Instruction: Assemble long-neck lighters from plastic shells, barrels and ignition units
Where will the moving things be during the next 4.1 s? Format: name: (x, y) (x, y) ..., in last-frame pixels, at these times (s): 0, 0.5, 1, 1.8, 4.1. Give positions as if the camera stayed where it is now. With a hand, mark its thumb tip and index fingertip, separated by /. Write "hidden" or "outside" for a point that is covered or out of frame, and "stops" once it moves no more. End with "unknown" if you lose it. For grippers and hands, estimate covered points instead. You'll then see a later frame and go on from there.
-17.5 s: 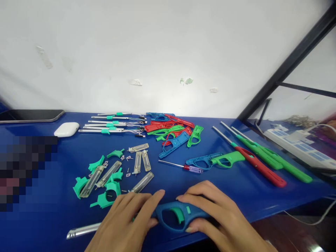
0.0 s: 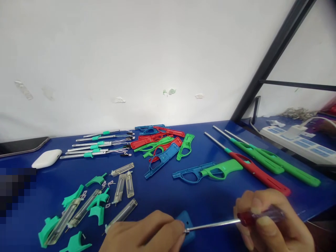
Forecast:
blue long-neck lighter: hidden hidden (151, 243) (150, 250) hidden
screwdriver with red and purple handle: (239, 220) (227, 219) (209, 218) hidden (211, 211)

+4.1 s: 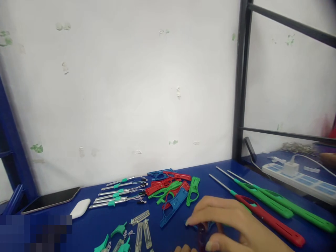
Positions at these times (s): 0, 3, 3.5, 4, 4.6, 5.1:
screwdriver with red and purple handle: (209, 235) hidden hidden (208, 244) outside (211, 250)
right hand: (202, 243)/(192, 234) (207, 242)/(200, 243) unknown

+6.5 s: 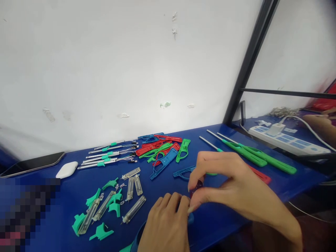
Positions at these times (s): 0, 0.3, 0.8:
screwdriver with red and purple handle: (196, 189) (194, 196) (193, 195)
right hand: (184, 201)/(192, 195) (196, 185)/(186, 196) (192, 190)/(187, 195)

